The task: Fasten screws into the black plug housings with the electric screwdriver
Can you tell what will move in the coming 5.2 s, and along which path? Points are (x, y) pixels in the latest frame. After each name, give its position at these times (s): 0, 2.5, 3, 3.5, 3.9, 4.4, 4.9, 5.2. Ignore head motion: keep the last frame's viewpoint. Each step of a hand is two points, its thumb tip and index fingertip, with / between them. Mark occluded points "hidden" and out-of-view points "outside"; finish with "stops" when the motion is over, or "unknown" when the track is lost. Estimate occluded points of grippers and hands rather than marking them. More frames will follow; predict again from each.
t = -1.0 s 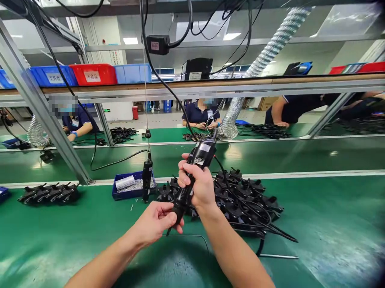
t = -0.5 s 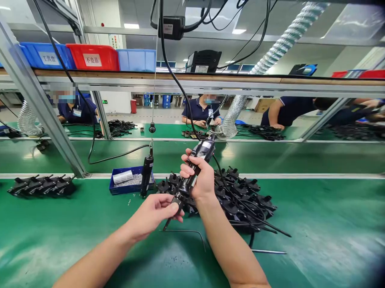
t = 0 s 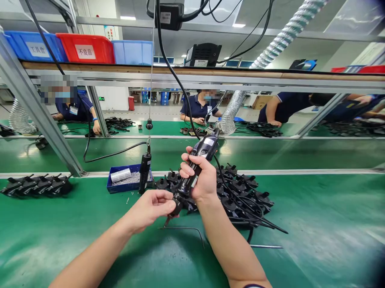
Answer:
black electric screwdriver: (193, 171) hidden hidden (229, 184) (203, 176) (204, 169) stops
thin straight metal tool: (266, 246) (178, 243) outside hidden hidden hidden hidden hidden
left hand: (182, 207)/(180, 211) (170, 244)/(169, 241) outside (172, 238)/(161, 193) (202, 231)/(191, 235) (195, 223)/(188, 224) (192, 207)/(185, 215) (197, 209)/(188, 213)

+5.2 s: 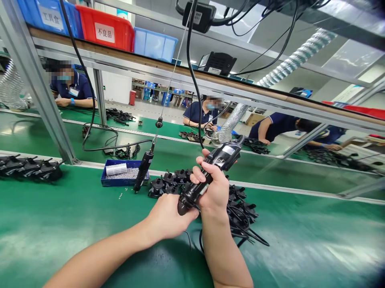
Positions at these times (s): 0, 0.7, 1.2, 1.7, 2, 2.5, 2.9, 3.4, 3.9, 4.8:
black electric screwdriver: (208, 176) (207, 181) (205, 178) (212, 175) (213, 176) (213, 176) (213, 176) (215, 176) (216, 190) (206, 179)
left hand: (194, 211)/(185, 215) (211, 246)/(192, 240) (210, 246)/(185, 230) (203, 216)/(191, 220) (202, 223)/(185, 220) (214, 228)/(194, 231) (203, 226)/(189, 225) (207, 224)/(196, 222) (201, 262)/(190, 246) (200, 238)/(192, 230)
right hand: (202, 164)/(205, 152) (209, 174)/(200, 150) (204, 179)/(198, 149) (207, 162)/(210, 149) (204, 171)/(208, 150) (210, 169)/(210, 147) (204, 173)/(206, 149) (207, 169)/(210, 147) (236, 195)/(238, 159) (204, 171)/(196, 148)

